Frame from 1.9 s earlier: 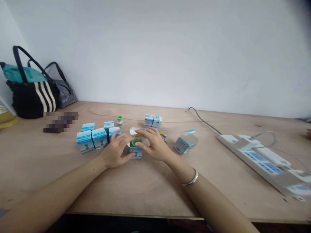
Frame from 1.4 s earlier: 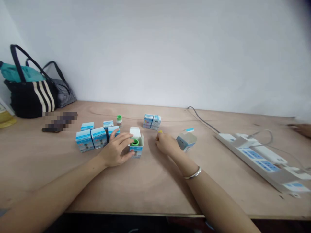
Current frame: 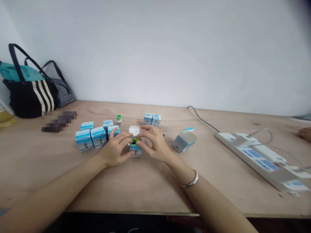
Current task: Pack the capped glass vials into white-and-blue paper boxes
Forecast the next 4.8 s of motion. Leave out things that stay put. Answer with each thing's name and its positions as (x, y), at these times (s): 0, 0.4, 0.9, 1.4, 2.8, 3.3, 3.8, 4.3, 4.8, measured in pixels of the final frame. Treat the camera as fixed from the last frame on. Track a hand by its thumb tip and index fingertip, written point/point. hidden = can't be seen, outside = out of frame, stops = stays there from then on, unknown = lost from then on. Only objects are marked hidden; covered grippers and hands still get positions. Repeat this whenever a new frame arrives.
white-and-blue paper box: (135, 148) (135, 148) (137, 147) (136, 145) (137, 145) (138, 117) stops
white-and-blue paper box: (184, 140) (184, 140) (184, 140) (184, 140) (184, 140) (184, 140) (184, 140) (167, 128) (137, 131)
left hand: (132, 150)/(134, 142) (132, 150)/(133, 138) (133, 151)/(133, 137) (132, 147)/(133, 141) (131, 148)/(133, 142) (130, 147)/(131, 142) (130, 149)/(132, 145) (130, 149)/(134, 140) (129, 146)/(132, 130)
right hand: (139, 141)/(137, 135) (139, 138)/(139, 135) (141, 131)/(146, 131) (139, 138)/(136, 129) (137, 149)/(139, 142) (137, 118)/(137, 110) (153, 133)/(155, 133) (154, 136)/(153, 136) (134, 139)/(131, 139)

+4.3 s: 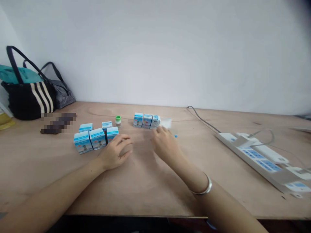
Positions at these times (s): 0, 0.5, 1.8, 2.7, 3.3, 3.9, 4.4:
green-capped white vial: (118, 120) (118, 120) (118, 120) (139, 131) (137, 138) stops
metal clamp with yellow tab: (161, 135) (161, 135) hidden hidden (159, 133) (143, 123) hidden
white-and-blue paper box: (167, 129) (136, 134) (134, 140) (135, 143) stops
left hand: (129, 150)/(134, 141) (129, 148)/(131, 131) (131, 142)/(133, 139) (130, 143)/(133, 140) (131, 143)/(135, 138) stops
right hand: (154, 137)/(153, 137) (134, 141)/(130, 141) (129, 114)/(126, 114) (143, 134)/(144, 134) (161, 134)/(160, 134) (147, 128)/(148, 131) (140, 132)/(144, 137)

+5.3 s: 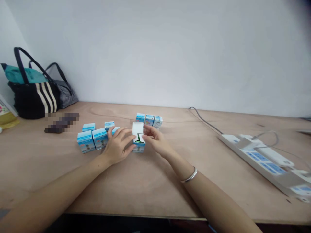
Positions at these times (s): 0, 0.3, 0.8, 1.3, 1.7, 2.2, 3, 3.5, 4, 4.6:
white-and-blue paper box: (139, 142) (139, 143) (139, 142) (149, 128) (149, 127) (152, 126) stops
white-and-blue paper box: (86, 142) (86, 142) (86, 142) (86, 142) (86, 142) (86, 142) (86, 142) (86, 142) (88, 141) (117, 125)
white-and-blue paper box: (100, 138) (100, 138) (100, 138) (100, 138) (100, 138) (100, 138) (119, 127) (132, 124) stops
white-and-blue paper box: (115, 131) (115, 131) (115, 131) (115, 135) (129, 133) (143, 131) (142, 132) (161, 130) stops
white-and-blue paper box: (89, 127) (89, 127) (89, 127) (89, 127) (89, 127) (89, 127) (89, 127) (89, 127) (92, 131) (120, 117)
white-and-blue paper box: (109, 124) (109, 124) (109, 124) (119, 123) (127, 123) (143, 121) (142, 124) stops
left hand: (134, 144)/(136, 136) (134, 143)/(134, 138) (134, 143)/(136, 140) (118, 139)/(117, 118) (130, 137)/(131, 116) (144, 137)/(145, 115) (117, 129)/(121, 118) (130, 128)/(133, 114) (87, 144)/(96, 122) (115, 126)/(121, 113)
right hand: (142, 135)/(143, 126) (141, 137)/(143, 136) (139, 145)/(141, 141) (151, 131)/(149, 122) (152, 130)/(147, 121) (154, 129)/(150, 121) (142, 136)/(143, 129) (161, 133)/(163, 125) (161, 129)/(161, 124) (159, 130)/(161, 122)

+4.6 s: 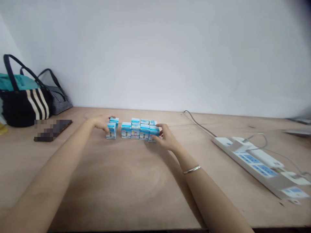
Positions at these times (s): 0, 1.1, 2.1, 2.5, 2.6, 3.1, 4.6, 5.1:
white-and-blue paper box: (144, 132) (138, 129) stops
white-and-blue paper box: (154, 133) (148, 132) (149, 131) (149, 131) (149, 131) (149, 129) (127, 151) (127, 152)
white-and-blue paper box: (136, 131) (130, 130) (127, 127) stops
left hand: (110, 132)/(116, 118) (117, 138)/(113, 121) (123, 160)/(127, 145) (123, 160)/(128, 145) (123, 159)/(127, 145) (121, 144)/(123, 129) (126, 160)/(124, 140) (126, 159)/(126, 139)
right hand: (154, 135)/(156, 126) (148, 120)/(143, 123) (132, 156)/(127, 145) (131, 156)/(127, 145) (131, 156)/(127, 145) (142, 138)/(140, 131) (131, 134)/(133, 132) (132, 148)/(131, 147)

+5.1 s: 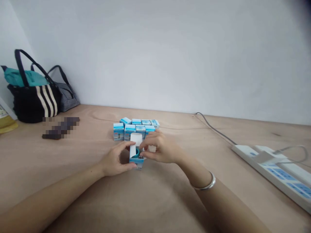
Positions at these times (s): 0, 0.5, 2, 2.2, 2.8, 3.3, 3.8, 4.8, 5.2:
white-and-blue paper box: (137, 157) (131, 155) (114, 162) (115, 159) (119, 159) (132, 152) (136, 158) (138, 154) (137, 156)
teal-capped white vial: (137, 153) (137, 153) (137, 153) (137, 153) (134, 145) (154, 141) stops
metal clamp with yellow tab: hidden hidden (143, 151) (153, 153) (164, 146) stops
left hand: (134, 164)/(135, 142) (134, 161)/(135, 142) (110, 166)/(119, 154) (115, 165)/(123, 152) (114, 164)/(126, 148) (127, 157)/(135, 145) (129, 163)/(130, 144) (132, 160)/(134, 145) (127, 156)/(131, 147)
right hand: (141, 153)/(141, 152) (141, 155)/(143, 158) (144, 152)/(145, 150) (153, 152)/(156, 153) (138, 145)/(133, 140) (154, 140)/(157, 139) (140, 166)/(140, 152) (140, 167)/(137, 146) (140, 161)/(138, 147)

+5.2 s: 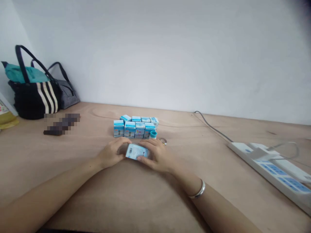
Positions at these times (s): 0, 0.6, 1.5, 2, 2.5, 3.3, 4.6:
white-and-blue paper box: (119, 128) (119, 128) (119, 128) (119, 128) (119, 128) (119, 128) (131, 144)
white-and-blue paper box: (137, 152) (138, 152) (138, 158) (136, 154) (134, 157) (98, 132) (96, 137)
left hand: (127, 152)/(131, 144) (131, 147)/(131, 145) (127, 163)/(134, 155) (131, 165)/(134, 159) (129, 149)/(132, 147) (96, 128)/(95, 125) (132, 148)/(135, 132)
right hand: (139, 157)/(137, 143) (140, 157)/(142, 150) (140, 166)/(135, 156) (138, 163)/(136, 158) (145, 149)/(142, 148) (143, 157)/(141, 143) (147, 150)/(149, 151)

